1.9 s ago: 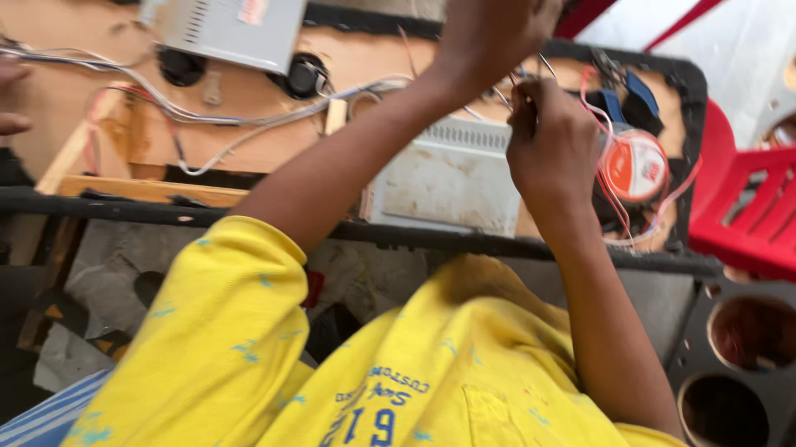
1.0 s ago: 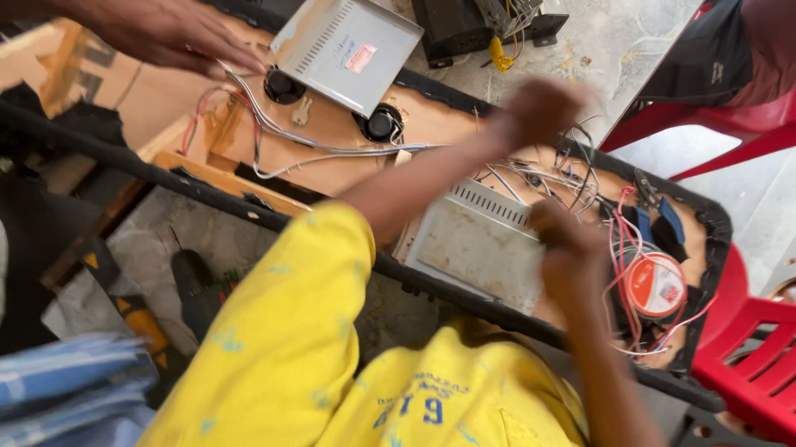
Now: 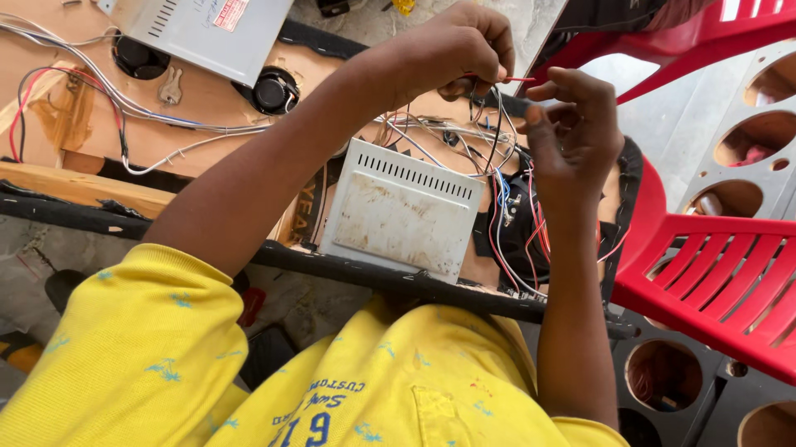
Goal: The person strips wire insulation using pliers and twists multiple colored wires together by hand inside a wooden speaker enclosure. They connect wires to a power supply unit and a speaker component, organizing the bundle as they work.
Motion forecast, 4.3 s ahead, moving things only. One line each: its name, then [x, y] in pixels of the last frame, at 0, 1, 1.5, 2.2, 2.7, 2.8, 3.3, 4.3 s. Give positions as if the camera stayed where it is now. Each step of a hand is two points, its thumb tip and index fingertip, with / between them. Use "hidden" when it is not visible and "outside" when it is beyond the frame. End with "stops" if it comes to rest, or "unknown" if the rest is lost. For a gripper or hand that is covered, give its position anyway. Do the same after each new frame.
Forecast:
blue-handled wire stripping pliers: hidden [608, 115] [560, 106] [538, 101] [551, 95] [553, 95] [550, 85] [531, 102]
black, white and red wire bundle: [500, 106] [484, 106] [500, 111] [507, 116] [497, 120] [498, 121] [505, 115] [496, 89]
left hand: [496, 75]/[501, 72] [516, 57]/[511, 55] [510, 67]/[506, 64] [520, 79]/[514, 73] [514, 87]/[508, 90] [518, 87]/[508, 90] [547, 101]/[516, 70] [515, 72]/[498, 76]
right hand: [535, 108]/[553, 86] [577, 123]/[602, 99] [547, 106]/[557, 87] [515, 113]/[522, 92] [518, 102]/[537, 106] [516, 102]/[536, 104] [522, 105]/[530, 101] [489, 112]/[493, 109]

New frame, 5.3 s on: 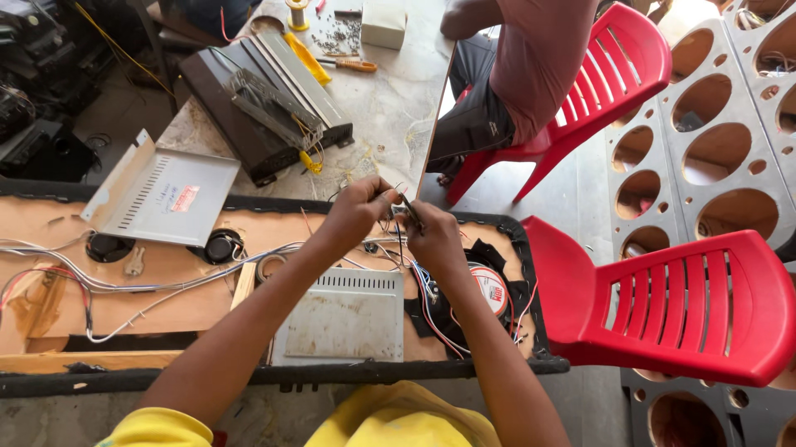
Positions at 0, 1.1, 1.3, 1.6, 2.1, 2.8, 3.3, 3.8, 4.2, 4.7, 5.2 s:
blue-handled wire stripping pliers: [412, 214] [455, 208] [448, 211] [441, 216] stops
black, white and red wire bundle: [398, 223] [386, 220] [393, 221] [394, 221] [407, 218] [400, 214] [393, 204] [351, 183] [393, 201] stops
red and black speaker wire pair: [453, 315] [453, 315] [453, 315] [453, 315] [453, 315] [453, 315] [442, 310] [431, 304] [424, 241] [438, 237] [437, 253]
left hand: [404, 202]/[395, 203] [377, 175]/[358, 188] [388, 186]/[380, 194] [397, 220]/[397, 219] [394, 268]/[402, 266] [384, 193]/[381, 191] [396, 206]/[390, 204] [412, 214]/[404, 207] [426, 245]/[416, 242] [440, 252]/[427, 258] [444, 266]/[428, 272]
right hand: [406, 219]/[404, 209] [452, 217]/[460, 194] [438, 197]/[448, 188] [427, 213]/[433, 206] unknown

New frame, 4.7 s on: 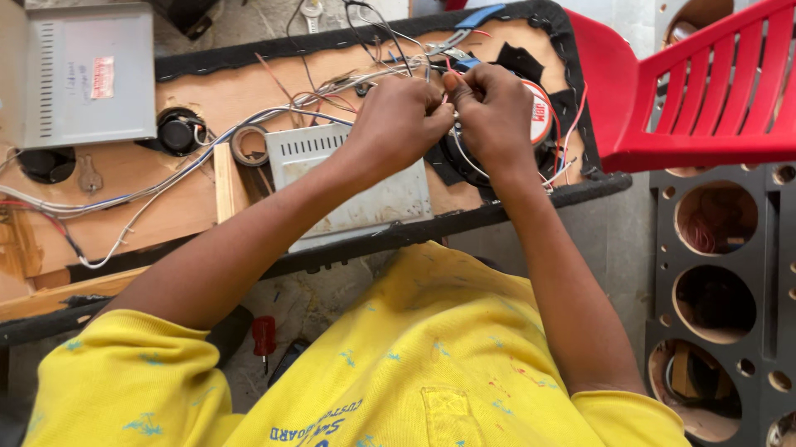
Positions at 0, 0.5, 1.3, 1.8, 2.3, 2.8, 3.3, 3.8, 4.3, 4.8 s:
blue-handled wire stripping pliers: [454, 42] [454, 42] [454, 42] [454, 42] [447, 40] outside [450, 51] [443, 73] [434, 67] [463, 113]
red and black speaker wire pair: [448, 77] [449, 104] [453, 107] [458, 95] [431, 78] [431, 74] [425, 53] [427, 62] [415, 94] [420, 104]
left hand: [447, 108]/[431, 119] [456, 126]/[435, 138] [459, 132]/[441, 142] [454, 123]/[439, 135] [407, 52]/[421, 70] [418, 79]/[431, 67] [410, 56]/[409, 59] [421, 64]/[422, 66] [451, 71]/[417, 75] [468, 95]/[435, 79]
right hand: [448, 76]/[462, 93] [449, 78]/[464, 93] [450, 72]/[460, 89] [458, 63]/[467, 84] [455, 53]/[469, 34] outside [466, 64]/[449, 37] [451, 79]/[447, 60] [455, 76]/[447, 63] [464, 113]/[453, 84]

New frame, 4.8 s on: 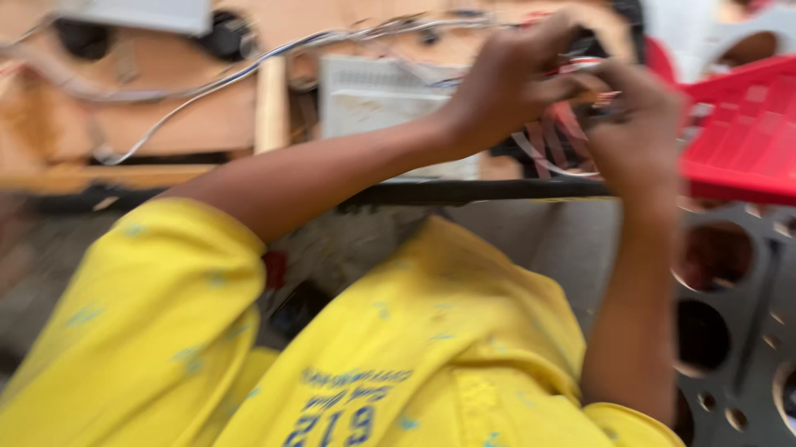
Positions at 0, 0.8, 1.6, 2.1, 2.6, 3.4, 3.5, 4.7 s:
blue-handled wire stripping pliers: [597, 94] [583, 99] [577, 110] [640, 166] [666, 293] [611, 249] [620, 252] [664, 225]
red and black speaker wire pair: [578, 68] [582, 68] [561, 113] [655, 157] [680, 271] [638, 243] [637, 248] [746, 205]
left hand: [597, 78]/[564, 52] [598, 77]/[548, 64] [550, 120]/[556, 104] [643, 164]/[648, 151] [684, 305]/[673, 268] [645, 259]/[616, 245] [644, 259]/[613, 247] [777, 201]/[726, 215]
right hand: [576, 98]/[576, 64] [561, 101]/[559, 87] [587, 142]/[590, 92] [645, 182]/[659, 153] [644, 277]/[668, 261] [586, 265]/[614, 232] [593, 265]/[624, 230] [647, 208]/[651, 193]

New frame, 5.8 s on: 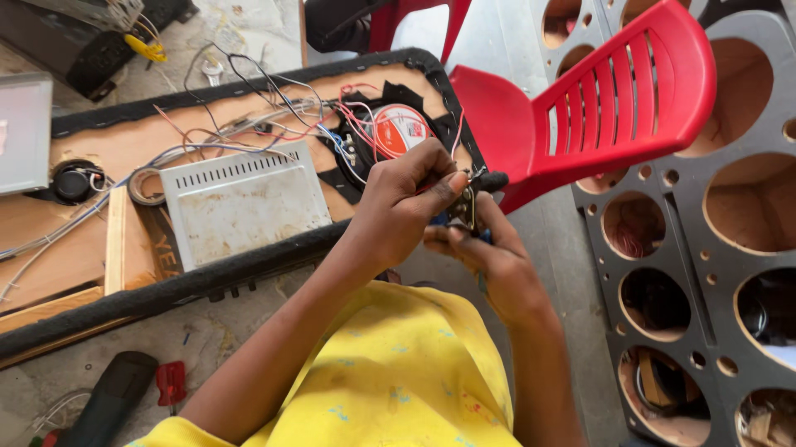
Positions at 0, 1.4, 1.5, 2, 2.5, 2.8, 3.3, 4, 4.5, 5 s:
blue-handled wire stripping pliers: [464, 214] [474, 192] [480, 188] [488, 196] [494, 217] [496, 217] [504, 234] [503, 255] [496, 254] [506, 254]
red and black speaker wire pair: [470, 178] hidden hidden [508, 170] [496, 179] [494, 176] [490, 195] [494, 221] [513, 223] [510, 231]
left hand: [459, 176]/[443, 186] [491, 145]/[472, 167] [496, 144]/[475, 166] [500, 144]/[481, 169] [489, 179]/[491, 176] [489, 180]/[493, 175] [497, 199]/[493, 197] [500, 225]/[495, 226] [505, 222]/[506, 203] [505, 230]/[507, 215]
right hand: [454, 228]/[449, 196] [463, 192]/[463, 171] [480, 185]/[462, 164] [459, 211]/[486, 187] [476, 217]/[480, 189] [480, 224]/[482, 191] [489, 232]/[492, 223] [484, 240]/[495, 237] [486, 248]/[497, 220] [487, 249]/[495, 241]

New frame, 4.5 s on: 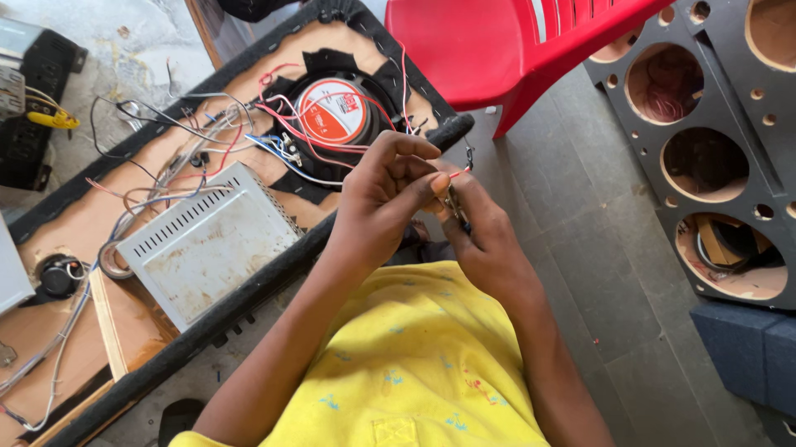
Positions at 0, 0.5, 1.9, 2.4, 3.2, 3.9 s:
blue-handled wire stripping pliers: [455, 209] [467, 204] [461, 207] [462, 215] [501, 104] [308, 78]
red and black speaker wire pair: [453, 174] [456, 182] [449, 184] [442, 188] [360, 175] [264, 199]
left hand: [442, 178]/[437, 155] [450, 183]/[445, 166] [436, 193]/[428, 157] [438, 200]/[438, 190] [374, 173]/[344, 190] [222, 197]/[230, 193]
right hand: [443, 207]/[443, 171] [444, 207]/[451, 194] [451, 208]/[450, 192] [461, 213]/[461, 203] [476, 91]/[491, 76] [315, 118]/[284, 74]

